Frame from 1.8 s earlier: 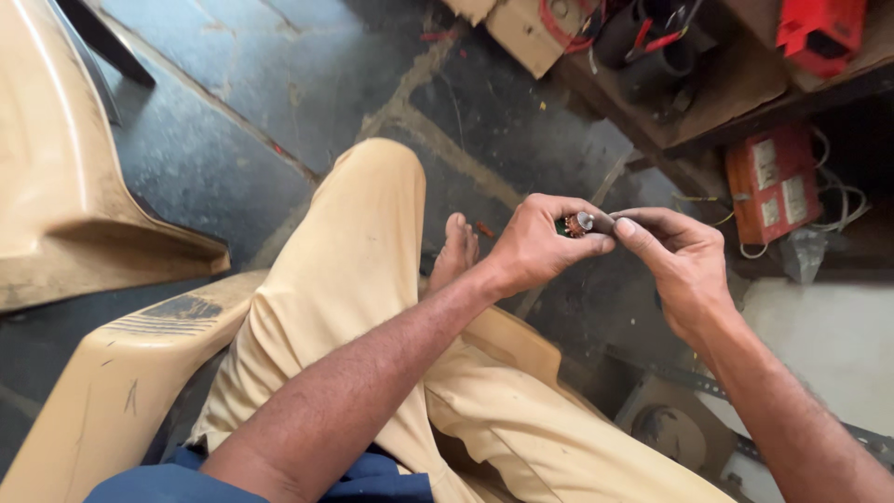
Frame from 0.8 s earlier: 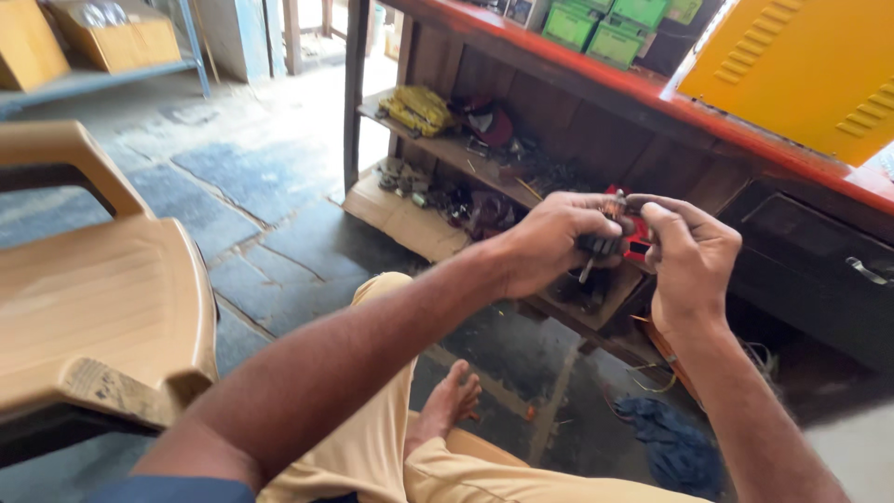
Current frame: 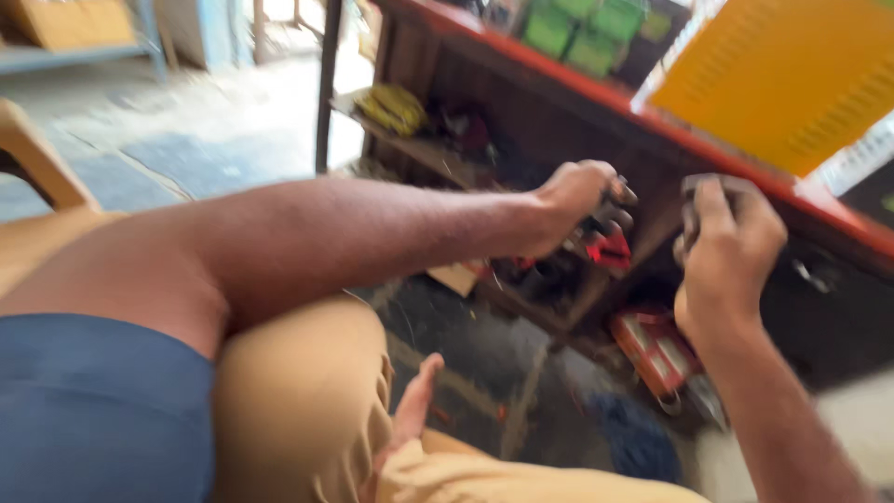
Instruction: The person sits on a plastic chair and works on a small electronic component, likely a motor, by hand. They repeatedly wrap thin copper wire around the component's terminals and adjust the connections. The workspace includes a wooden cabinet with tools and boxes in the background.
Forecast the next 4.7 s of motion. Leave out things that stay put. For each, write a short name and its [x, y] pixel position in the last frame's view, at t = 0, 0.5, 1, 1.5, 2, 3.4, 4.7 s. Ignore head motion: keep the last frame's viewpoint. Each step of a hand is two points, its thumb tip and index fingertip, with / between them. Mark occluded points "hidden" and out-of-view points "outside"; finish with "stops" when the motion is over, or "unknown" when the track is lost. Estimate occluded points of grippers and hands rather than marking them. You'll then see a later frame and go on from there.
small motor armature: [605, 217] [624, 229] [604, 212] [629, 222] [633, 223] [639, 197] [643, 221]
thin copper wire: [638, 212] [650, 203] [640, 209] [654, 219] [659, 219] [658, 217] [683, 210]
left hand: [612, 192]/[626, 205] [641, 233]/[651, 229] [619, 231]/[641, 202] [639, 211]/[661, 211] [642, 205]/[665, 218] [646, 219]/[665, 178] [661, 210]/[681, 219]
right hand: [704, 185]/[695, 194] [659, 209]/[668, 190] [653, 213]/[660, 219] [655, 219]/[674, 229] [659, 223]/[678, 232] [666, 219]/[663, 210] [686, 210]/[694, 212]

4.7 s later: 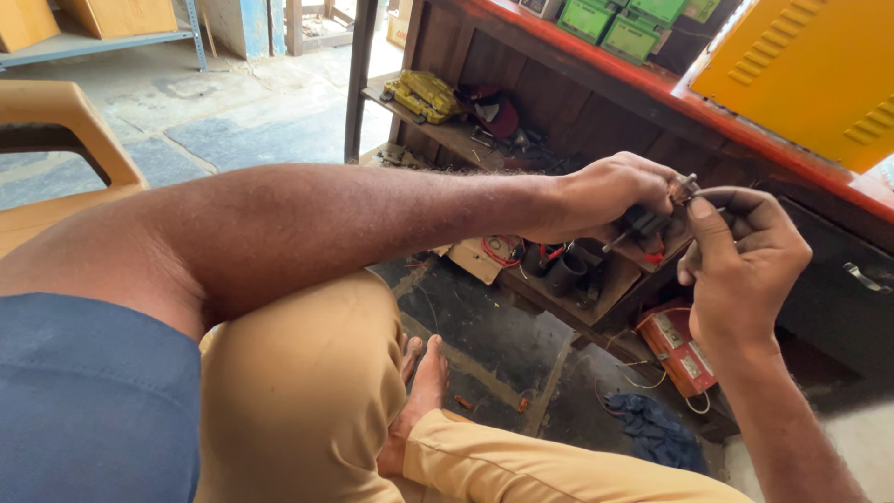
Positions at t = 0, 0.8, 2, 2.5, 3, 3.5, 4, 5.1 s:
small motor armature: [651, 217] [652, 212] [646, 209] [638, 203] [644, 203] [643, 201] [644, 203] [648, 192]
thin copper wire: [690, 203] [670, 218] [674, 214] [656, 216] [662, 211] [660, 214] [662, 214] [670, 218]
left hand: [668, 204]/[690, 213] [662, 183]/[680, 191] [675, 192]/[676, 207] [665, 179]/[672, 186] [661, 170]/[675, 191] [654, 170]/[669, 189] [663, 169]/[669, 195] [676, 167]/[692, 154]
right hand: [693, 203]/[702, 204] [675, 218]/[681, 211] [670, 218]/[677, 203] [656, 224]/[665, 199] [659, 223]/[676, 199] [655, 227]/[672, 199] [658, 228]/[675, 201] [658, 225]/[674, 191]

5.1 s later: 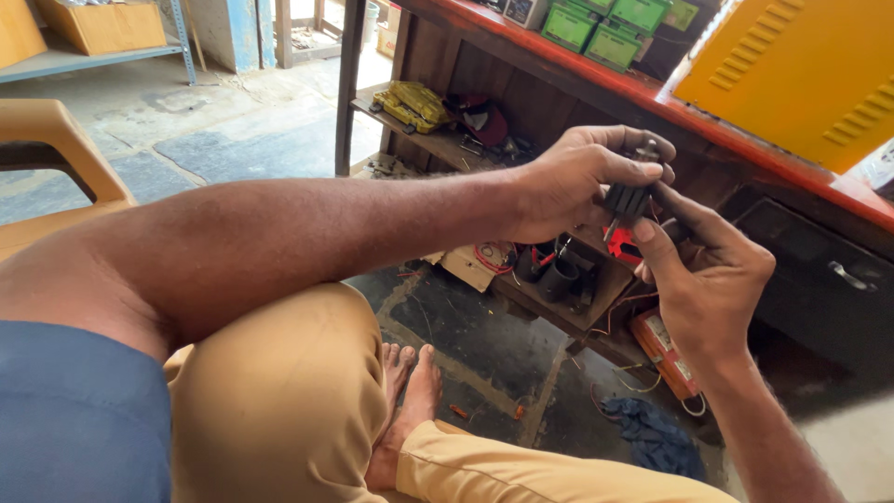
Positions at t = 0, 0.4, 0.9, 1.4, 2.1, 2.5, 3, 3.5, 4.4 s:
small motor armature: [630, 193] [634, 202] [626, 179] [614, 188] [600, 231] [603, 235] [602, 239] [605, 240] [640, 209]
thin copper wire: [651, 218] [659, 223] [632, 219] [620, 230] [621, 230] [625, 225] [628, 227] [639, 229] [665, 214]
left hand: [655, 168]/[671, 155] [660, 186]/[685, 157] [653, 157]/[664, 141] [652, 168]/[651, 149] [654, 197]/[632, 227] [652, 195]/[627, 232] [653, 196]/[625, 239] [649, 217]/[653, 219] [626, 239]/[681, 187]
right hand: [640, 225]/[654, 192] [647, 225]/[662, 202] [634, 229]/[640, 210] [621, 240]/[621, 225] [628, 229]/[638, 229] [633, 228]/[641, 221] [633, 228]/[634, 223] [634, 226]/[644, 223] [673, 218]/[685, 220]

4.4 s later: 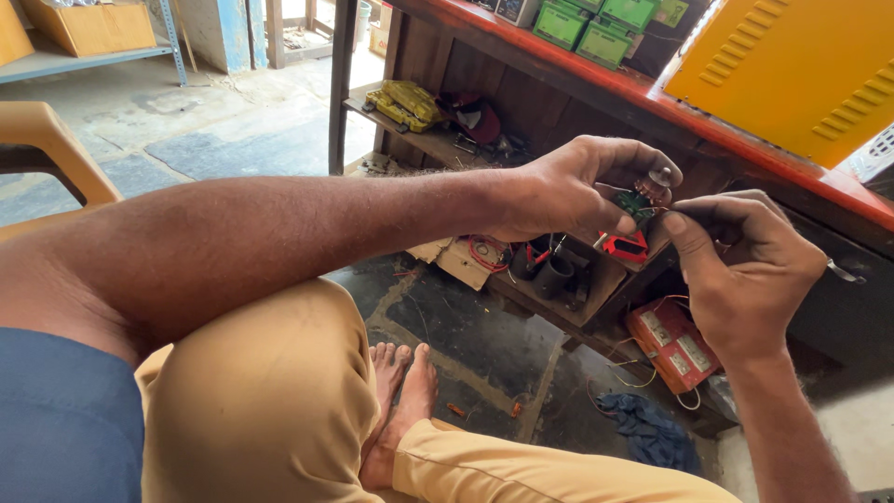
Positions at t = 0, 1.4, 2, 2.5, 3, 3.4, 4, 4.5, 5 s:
small motor armature: [637, 204] [668, 193] [659, 196] [679, 179] [658, 145] [628, 169] [632, 217] stops
thin copper wire: [662, 210] [694, 199] [681, 208] [697, 202] [660, 195] [630, 217] [661, 208] [669, 201] [661, 208]
left hand: [622, 235]/[678, 181] [633, 226]/[711, 173] [648, 213]/[700, 154] [674, 186]/[716, 127] [676, 145]/[673, 105] [653, 152]/[639, 149] [660, 182]/[644, 208] [662, 201]/[667, 189] [655, 227]/[666, 188]
right hand: [670, 213]/[682, 215] [696, 203]/[704, 208] [686, 215]/[695, 209] [705, 204]/[710, 198] [667, 202]/[665, 188] [633, 220]/[630, 207] [668, 208]/[683, 208] [676, 207]/[681, 201] [671, 204]/[689, 221]

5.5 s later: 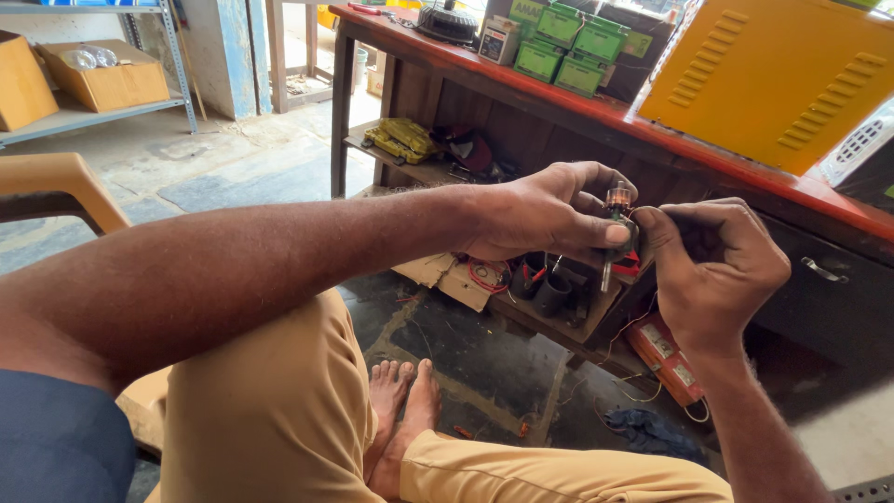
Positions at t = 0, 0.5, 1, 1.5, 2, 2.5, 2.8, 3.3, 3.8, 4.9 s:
small motor armature: [616, 228] [621, 209] [632, 212] [632, 200] [608, 171] [579, 204] [578, 221] [573, 236] [580, 230] [580, 230]
thin copper wire: [636, 211] [642, 211] [659, 209] [647, 210] [616, 206] [590, 226] [602, 225] stops
left hand: [627, 231]/[632, 198] [620, 242]/[663, 184] [622, 238]/[683, 188] [629, 233]/[679, 173] [608, 165]/[612, 137] [600, 194]/[580, 181] [608, 207]/[590, 199] [597, 214]/[603, 231] [592, 225]/[610, 214] [576, 253]/[605, 215]
right hand: [648, 207]/[666, 220] [646, 213]/[662, 216] [655, 215]/[664, 210] [649, 216]/[650, 215] [617, 217]/[614, 214] [596, 234]/[602, 225] [606, 231]/[624, 225] [602, 232]/[609, 225] stops

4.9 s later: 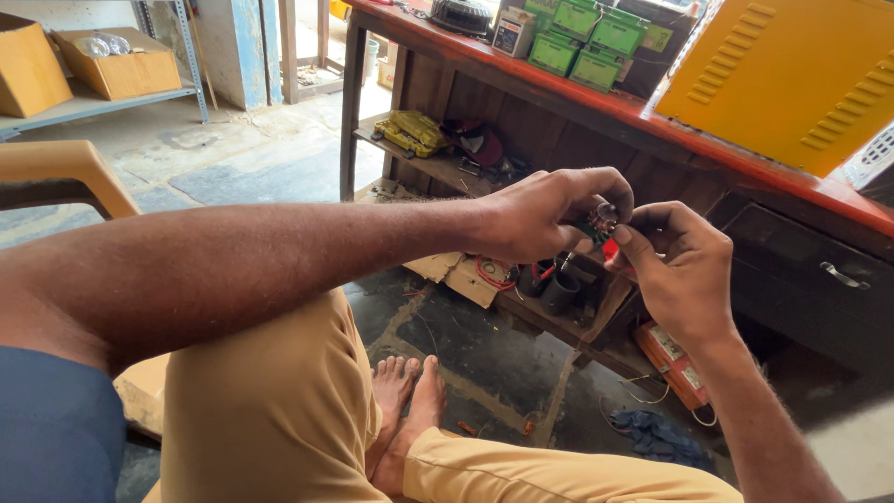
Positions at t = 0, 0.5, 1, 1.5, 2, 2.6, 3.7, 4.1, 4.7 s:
small motor armature: [594, 228] [596, 221] [569, 196] [544, 245] [552, 253] [554, 258] [559, 266] [574, 263] [556, 240]
thin copper wire: [619, 228] [614, 230] [569, 239] [565, 254] [573, 256] [570, 264] [584, 275] [586, 274] [569, 283]
left hand: [589, 252]/[619, 213] [592, 238]/[623, 199] [578, 194]/[584, 164] [565, 240]/[561, 229] [569, 252]/[589, 241] [544, 279]/[570, 258] [547, 287]/[587, 268] [561, 284]/[597, 264] [566, 250]/[565, 229]
right hand: [616, 232]/[620, 222] [612, 230]/[609, 224] [570, 252]/[562, 236] [568, 258]/[567, 245] [572, 260]/[573, 252] [569, 264]/[579, 254] [581, 276]/[585, 264] [584, 277]/[581, 275] [566, 301]/[553, 301]

